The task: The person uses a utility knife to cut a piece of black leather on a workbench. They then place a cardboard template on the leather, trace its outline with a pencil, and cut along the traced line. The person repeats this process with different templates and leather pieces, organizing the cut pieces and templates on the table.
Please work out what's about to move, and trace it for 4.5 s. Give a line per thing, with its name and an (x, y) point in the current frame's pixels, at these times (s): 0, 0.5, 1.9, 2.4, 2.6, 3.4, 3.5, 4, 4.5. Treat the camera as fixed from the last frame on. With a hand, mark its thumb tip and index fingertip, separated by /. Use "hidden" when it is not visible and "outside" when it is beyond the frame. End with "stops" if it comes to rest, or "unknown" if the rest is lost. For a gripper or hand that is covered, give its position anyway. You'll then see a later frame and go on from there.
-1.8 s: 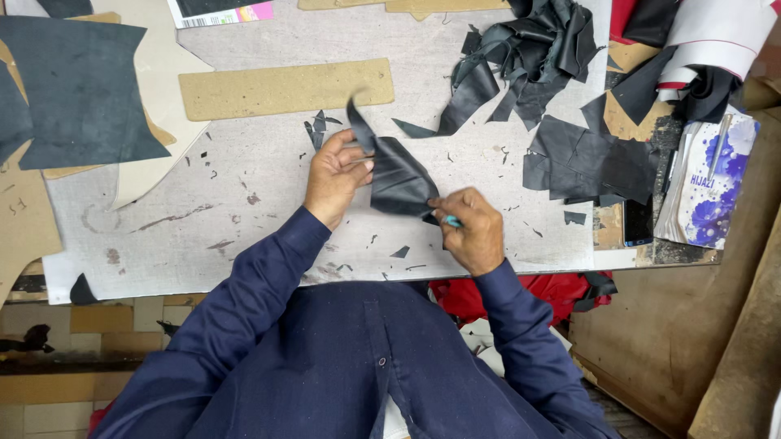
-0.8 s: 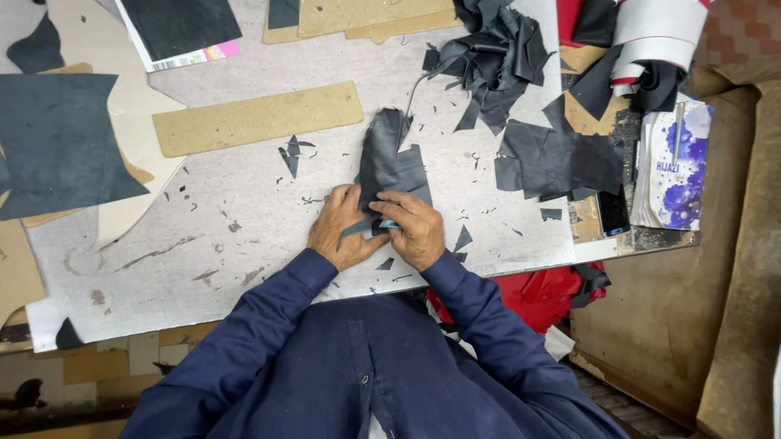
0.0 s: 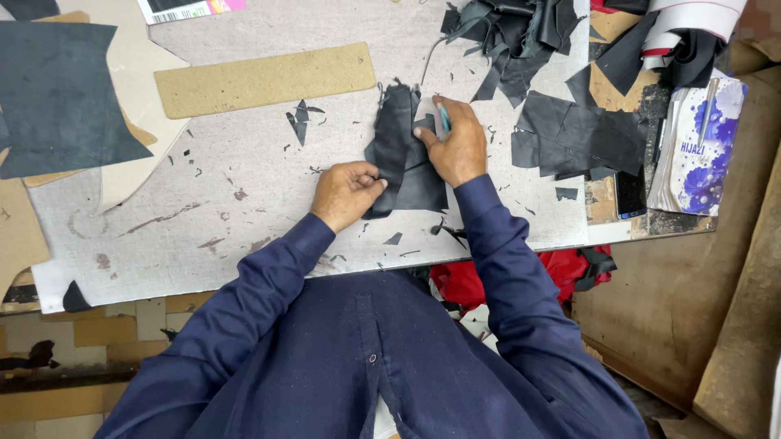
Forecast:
teal utility knife: (443, 118) (446, 249) (443, 153) (459, 165) (401, 161) (461, 221) (497, 263) (525, 15) (465, 205)
angular black leather scrap: (422, 180) (428, 271) hidden hidden hidden hidden hidden hidden hidden
tapered black leather strip: (390, 144) (341, 145) (371, 164) (378, 161) (377, 160) (439, 235) (510, 302) hidden hidden
thin twisted black leather scrap: hidden hidden hidden hidden hidden hidden hidden outside (391, 164)
left hand: (382, 186)/(379, 178) (310, 178)/(301, 168) (317, 164)/(301, 165) (317, 170)/(303, 162) (349, 161)/(330, 149) (434, 271)/(429, 272) (443, 260)/(446, 251) (405, 162)/(425, 149) (351, 136)/(350, 115)
right hand: (421, 136)/(442, 99) (462, 257)/(449, 263) (424, 147)/(438, 143) (446, 175)/(452, 148) (401, 179)/(401, 149) (463, 231)/(458, 230) (512, 282)/(509, 273) (512, 23)/(530, 10) (442, 222)/(444, 207)

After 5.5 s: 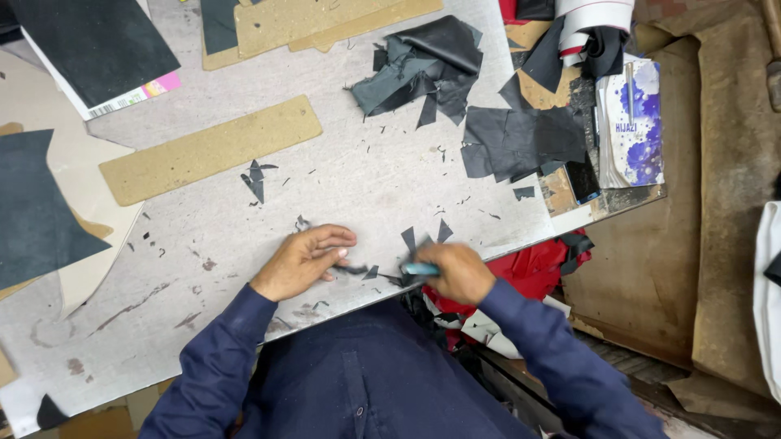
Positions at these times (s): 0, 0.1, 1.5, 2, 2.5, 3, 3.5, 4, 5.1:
teal utility knife: (421, 268) (463, 334) (460, 296) (459, 183) (444, 150) (409, 211) (434, 177) stops
thin twisted black leather scrap: (397, 278) (424, 300) hidden hidden hidden hidden hidden hidden hidden
long ragged black leather piece: (442, 43) (442, 43) (408, 168) (402, 198) (344, 141) (328, 192) (299, 209) (331, 193) (331, 193)
white square card template: (59, 78) (59, 78) (59, 78) (59, 78) (59, 78) (59, 78) (59, 78) (59, 78) (227, 119)
black leather square on pink-edged card: (100, 48) (100, 48) (100, 48) (100, 48) (100, 48) (100, 48) (100, 48) (100, 48) (195, 170)
left hand: (342, 245)/(351, 228) (353, 206)/(355, 184) (399, 121)/(413, 107) (353, 227)/(382, 225) (226, 188)/(230, 174) (248, 234)/(236, 227) (245, 256)/(237, 250) (100, 242)/(60, 227) (167, 205)/(166, 173)
right hand: (421, 280)/(415, 271) (478, 343)/(464, 337) (445, 299)/(443, 274) (411, 196)/(410, 186) (395, 152)/(397, 111) (383, 219)/(383, 193) (306, 268)/(336, 186) (315, 263)/(318, 176) (304, 195)/(291, 169)

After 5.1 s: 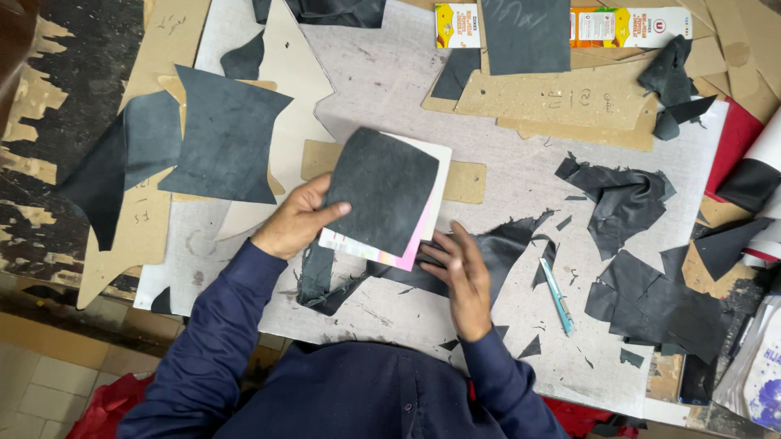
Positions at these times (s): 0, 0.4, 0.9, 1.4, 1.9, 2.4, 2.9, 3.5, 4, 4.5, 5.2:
white square card template: (433, 171) (536, 209) (469, 276) (473, 278) (462, 282) (442, 235) (356, 137) (369, 141) stops
black leather square on pink-edged card: (381, 191) (342, 136) (329, 136) stops
dark leather rectangle with chalk writing: (527, 34) (527, 34) (527, 34) (527, 34) (527, 34) (527, 34) (527, 34) (535, 1) outside hidden hidden
left hand: (347, 209)/(359, 183) (319, 165)/(298, 146) (421, 316)/(432, 273) (448, 317)/(419, 256) (433, 269)/(440, 234) (407, 227)/(413, 198) (447, 126)/(440, 92) (546, 61)/(479, 27) outside (447, 123)/(431, 102) (388, 276)/(398, 270)
right hand: (453, 262)/(453, 233) (537, 250)/(536, 240) (482, 306)/(509, 283) (476, 313)/(482, 298) (482, 313)/(501, 290) (482, 314)/(501, 293) (481, 312)/(497, 294) (480, 311)/(491, 297) (479, 310)/(489, 297) (501, 309)/(509, 303) (625, 282)/(646, 270)

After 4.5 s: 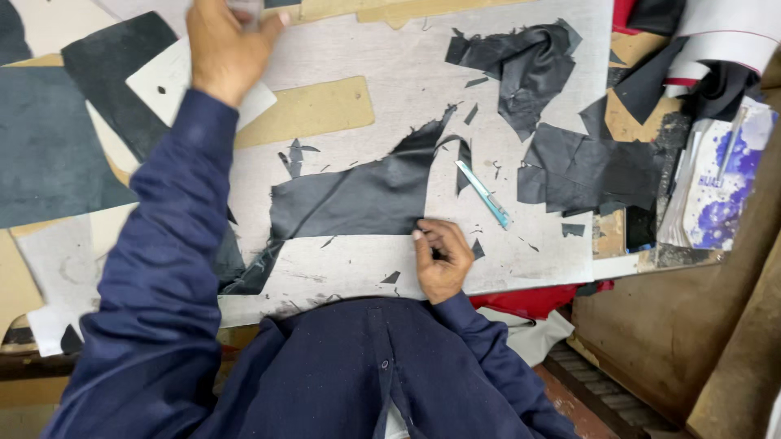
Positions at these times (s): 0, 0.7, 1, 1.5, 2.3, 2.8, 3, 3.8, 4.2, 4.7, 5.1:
teal utility knife: (482, 194) (482, 194) (482, 194) (482, 194) (482, 194) (482, 194) (480, 203) (289, 194) (323, 184) (450, 219) (248, 284)
long rectangular cardboard template: (299, 111) (299, 111) (299, 111) (310, 117) (358, 223) (352, 231) (333, 246) (257, 268) (257, 268) (257, 268) (258, 242)
left hand: (283, 39)/(250, 16) (288, 238)/(297, 228) (294, 237)/(296, 225) (300, 240)/(269, 202) (287, 244)/(274, 222) (292, 243)/(278, 224) (309, 251)/(297, 234) (323, 241)/(325, 225) (317, 239)/(325, 223) (305, 202)/(299, 205) (303, 194)/(314, 193)
right hand: (421, 230)/(427, 222) (534, 160)/(550, 141) (365, 141)/(365, 80) (356, 117)/(339, 81) (427, 217)/(450, 195) (424, 243)/(445, 220) (458, 217)/(481, 199) (327, 199)/(306, 191) (358, 203)/(337, 190) (461, 220)/(449, 213) (391, 238)/(398, 227)

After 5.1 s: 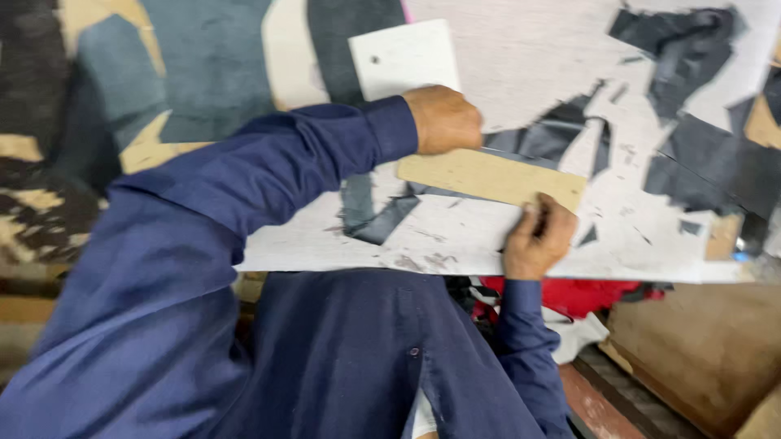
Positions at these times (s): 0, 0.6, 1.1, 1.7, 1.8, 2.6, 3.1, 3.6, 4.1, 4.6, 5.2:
teal utility knife: (399, 259) outside (89, 274) (537, 224) (549, 224) (573, 216) (570, 218) (419, 182) (400, 137) (432, 190) (471, 196)
long rectangular cardboard template: (491, 178) (401, 203) (422, 205) (478, 175) (483, 175) (503, 173) stops
left hand: (456, 149)/(463, 150) (278, 296)/(275, 285) (187, 248)/(140, 244) (389, 189)/(409, 140) (397, 186)/(419, 139) (420, 189)/(445, 114) (415, 184)/(439, 107) (439, 142)/(477, 152) (445, 146)/(473, 159) (428, 170)/(471, 163) (464, 166)/(461, 158)
right hand: (532, 205)/(544, 195) (467, 158)/(474, 149) (315, 249)/(308, 240) (526, 205)/(557, 184) (531, 209)/(562, 185) (569, 205)/(590, 186) (569, 207)/(589, 192) (426, 213)/(433, 190) (413, 170)/(417, 145) (454, 222)/(437, 203) (488, 221)/(467, 202)

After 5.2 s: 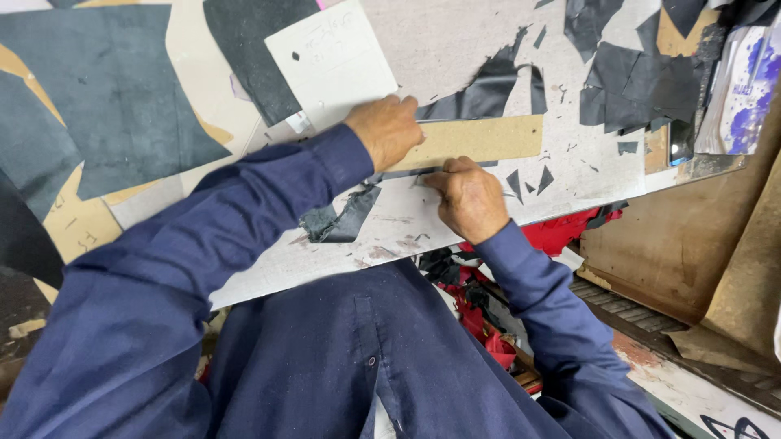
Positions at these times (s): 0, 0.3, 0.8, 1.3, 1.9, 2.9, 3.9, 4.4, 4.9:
teal utility knife: (427, 178) (552, 147) (588, 214) (774, 99) (466, 199) (588, 259) (655, 92) (621, 96) (556, 142)
long ragged black leather piece: (481, 98) (481, 98) (481, 98) (481, 98) (514, 143) hidden hidden hidden hidden
long rectangular cardboard template: (461, 141) (473, 141) (537, 152) (727, 73) (692, 94) stops
crumpled black leather piece: (589, 18) (589, 18) (589, 18) (589, 18) (589, 18) (589, 18) (537, 122) (501, 107) (465, 147)
frayed L-shaped leather offcut: (342, 219) (342, 219) (342, 219) (342, 219) (342, 219) (562, 282) hidden hidden hidden
left hand: (413, 144)/(409, 137) (410, 168)/(415, 122) (536, 200)/(544, 149) (692, 333)/(738, 267) (516, 274)/(505, 256) (553, 275)/(554, 247) (542, 159)/(539, 123) (493, 119)/(485, 130) (457, 154)/(448, 152)
right hand: (450, 192)/(425, 179) (532, 154)/(544, 136) (582, 183)/(570, 167) (718, 92)/(764, 77) (456, 215)/(446, 213) (579, 261)/(586, 253) (612, 112)/(610, 86) (588, 93)/(587, 84) (526, 153)/(527, 153)

